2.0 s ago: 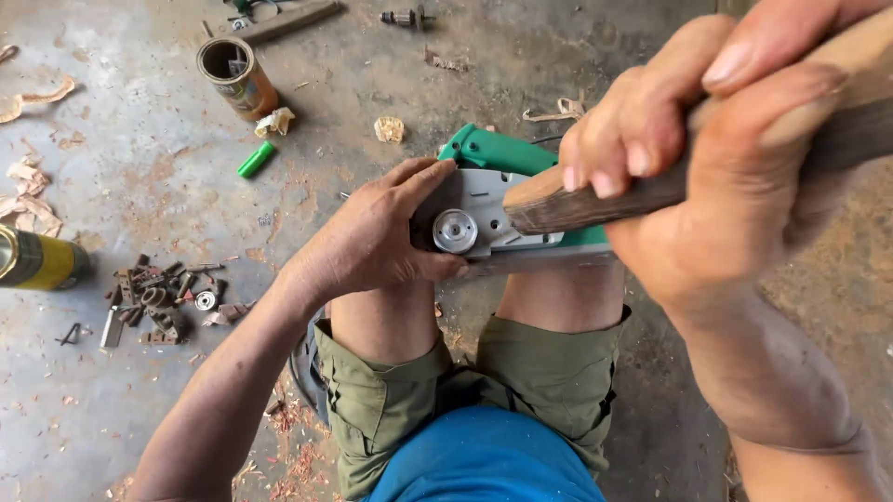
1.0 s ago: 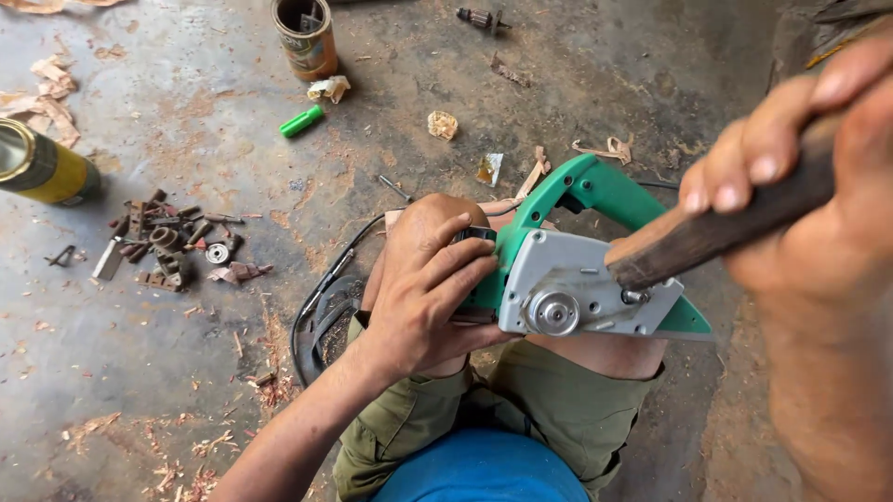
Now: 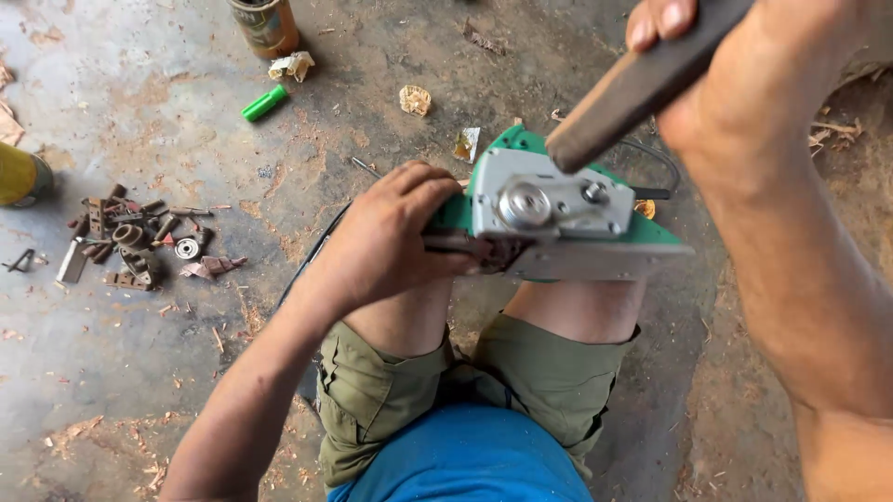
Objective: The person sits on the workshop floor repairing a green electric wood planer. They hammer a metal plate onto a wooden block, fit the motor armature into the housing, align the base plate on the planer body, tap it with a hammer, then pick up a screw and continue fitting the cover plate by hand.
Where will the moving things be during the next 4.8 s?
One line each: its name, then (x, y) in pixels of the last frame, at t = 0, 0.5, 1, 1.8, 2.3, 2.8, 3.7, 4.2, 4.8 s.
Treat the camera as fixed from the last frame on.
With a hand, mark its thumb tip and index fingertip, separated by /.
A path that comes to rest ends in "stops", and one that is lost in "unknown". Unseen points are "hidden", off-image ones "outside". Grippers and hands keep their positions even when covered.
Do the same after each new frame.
green electric planer body: (544, 216) (574, 217) (581, 214) (549, 217) (545, 192) (544, 185) (548, 199) (552, 171) (483, 165)
claw hammer with wooden handle: (677, 59) (666, 105) (682, 109) (736, 175) (719, 189) (723, 174) (728, 175) (726, 161) (574, 172)
grey cover plate with motor armature: (551, 198) (573, 186) (578, 191) (562, 157) (550, 126) (532, 118) (536, 114) (538, 112) (466, 154)
left hand: (469, 268)/(460, 184) (500, 247)/(504, 167) (496, 242)/(505, 186) (498, 145)/(488, 135) (493, 112)/(475, 114) (484, 106)/(469, 129) (471, 142)/(480, 162) (495, 150)/(477, 123) (436, 211)/(417, 152)
right hand: outside/(723, 1) (704, 16)/(686, 59) (678, 23)/(657, 59) (728, 91)/(728, 128) (681, 177)/(686, 162) (682, 174)/(688, 150) (688, 161)/(686, 152) (680, 161)/(682, 139) (555, 152)/(560, 156)

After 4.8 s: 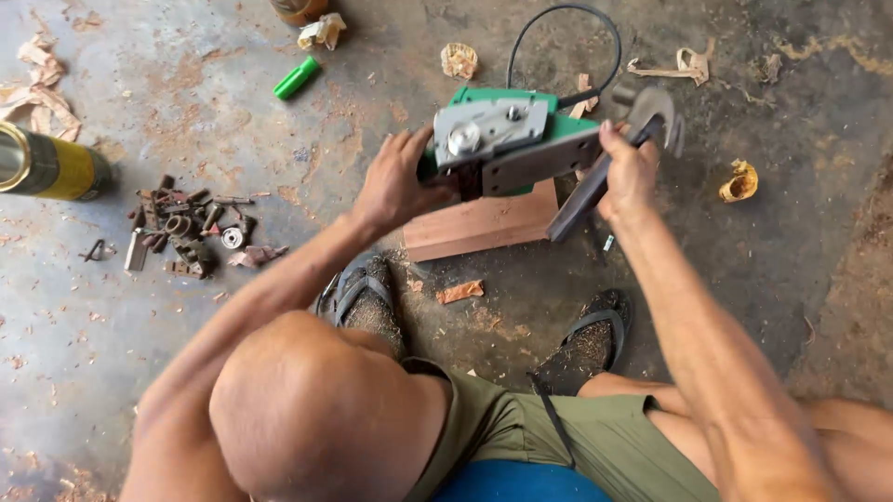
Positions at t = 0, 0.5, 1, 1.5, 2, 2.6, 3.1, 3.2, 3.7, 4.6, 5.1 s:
green electric planer body: (509, 144) (495, 155) (492, 162) (464, 159) (478, 163) (489, 164) (500, 165) (488, 164) stops
claw hammer with wooden handle: (625, 153) (612, 164) (637, 178) (399, 183) (405, 215) (398, 210) (393, 200) (377, 244) (372, 287) (383, 281) (385, 280)
grey cover plate with motor armature: (488, 128) (478, 171) (476, 183) (456, 195) (488, 183) (488, 186) (497, 184) (476, 188) stops
left hand: (449, 200)/(428, 127) (451, 228)/(423, 169) (462, 231)/(426, 158) (457, 234)/(426, 169) (452, 231)/(431, 176) (452, 226)/(433, 179) (454, 228)/(440, 180) (452, 231)/(428, 174) (455, 232)/(426, 161) stops
right hand: (604, 127)/(610, 131) (592, 152)/(604, 148) (596, 168)/(604, 159) (364, 204)/(398, 206) (374, 234)/(399, 225) (372, 225)/(390, 216) (360, 230)/(375, 232) (354, 255)/(370, 251) (347, 304)/(359, 286) (356, 300)/(374, 283) (356, 301)/(376, 285)

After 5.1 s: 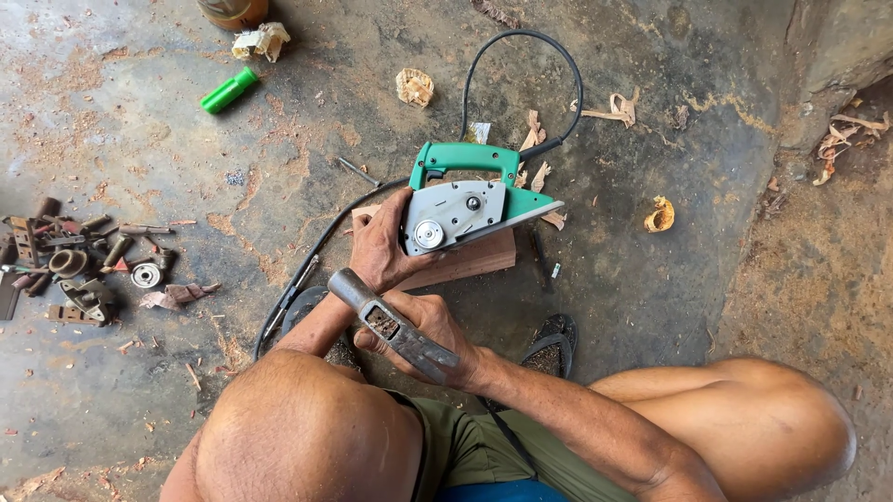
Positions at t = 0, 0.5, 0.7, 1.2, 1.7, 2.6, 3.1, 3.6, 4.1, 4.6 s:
green electric planer body: (472, 192) (476, 198) (488, 189) (516, 202) (496, 198) (468, 216) (468, 216) (473, 220) (459, 208) (478, 213)
claw hammer with wooden handle: (391, 323) (482, 332) (499, 325) (503, 320) (503, 320) (545, 233) (527, 228) (537, 233) (540, 230) (527, 221)
grey cover plate with motor armature: (455, 215) (459, 217) (471, 206) (471, 214) (466, 213) (469, 221) (471, 225) (472, 233) stops
left hand: (434, 262)/(408, 190) (444, 268)/(415, 190) (466, 257)/(444, 173) (452, 250)/(461, 176) (461, 248)/(456, 177) (454, 258)/(453, 185) (459, 260)/(456, 189) (461, 262)/(454, 190) (459, 263)/(457, 195) (457, 260)/(458, 187)
right hand: (357, 346)/(374, 326) (469, 348)/(468, 337) (496, 341)/(487, 327) (506, 287)/(513, 271) (550, 314)/(535, 293) (442, 154)/(467, 153) (404, 162)/(434, 152) (413, 182)/(442, 171) (435, 195)/(461, 185) (412, 181)/(444, 177)

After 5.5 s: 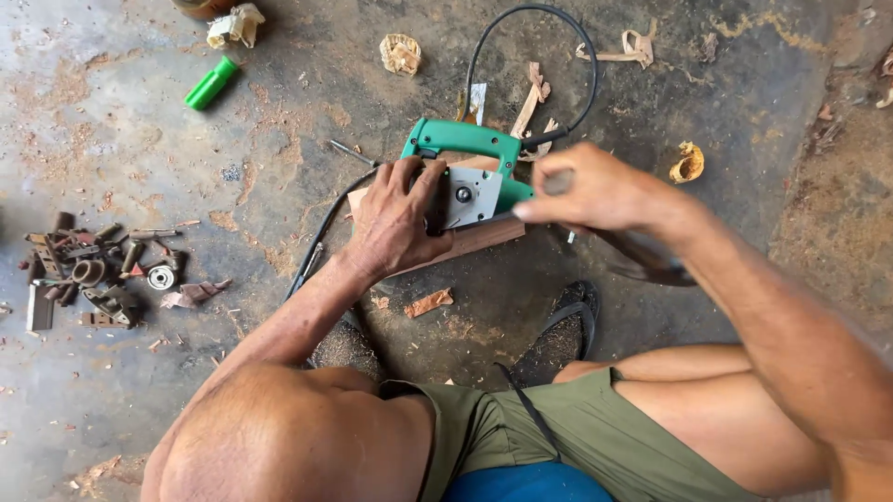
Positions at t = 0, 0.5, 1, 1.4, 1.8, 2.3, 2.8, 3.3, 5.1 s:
green electric planer body: (463, 174) (495, 139) (495, 139) (426, 76) (404, 101) stops
claw hammer with wooden handle: (614, 234) (630, 260) (609, 266) (609, 266) (609, 266) (609, 266) (609, 266) (609, 266) hidden
grey cover plate with motor armature: (463, 197) (425, 154) (363, 167) (331, 211) (347, 231) (401, 262) (411, 242) (388, 240) hidden
left hand: (443, 235)/(439, 157) (421, 199)/(400, 111) (342, 183)/(354, 148) (312, 237)/(322, 200) (339, 261)/(318, 215) (383, 300)/(387, 211) (400, 275)/(396, 236) (384, 285)/(384, 262) unknown
right hand: (519, 218)/(547, 213) (565, 277)/(577, 254) (561, 222)/(566, 214) (445, 113)/(444, 75) (449, 173)/(448, 155) (413, 311)/(385, 221) (419, 275)/(421, 243) (387, 243)/(380, 258) outside

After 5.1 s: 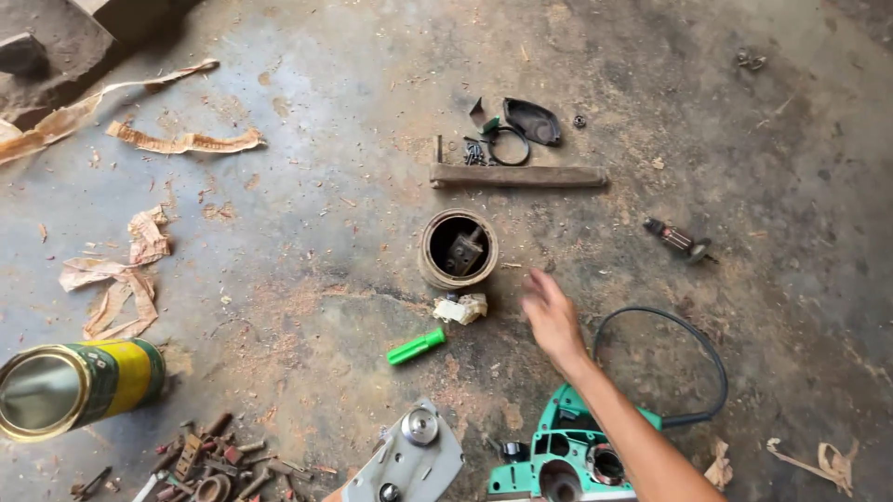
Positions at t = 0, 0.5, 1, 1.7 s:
grey cover plate with motor armature: hidden hidden (317, 455) (414, 490)
wooden stick with metal peg: (518, 176) (518, 176) (522, 174) (531, 202)
small shiny metal nut: hidden (457, 280) (457, 280) (475, 294)
right hand: (528, 306)/(532, 271) (488, 262)/(468, 253) (518, 188)/(516, 169) (468, 293)/(473, 284)

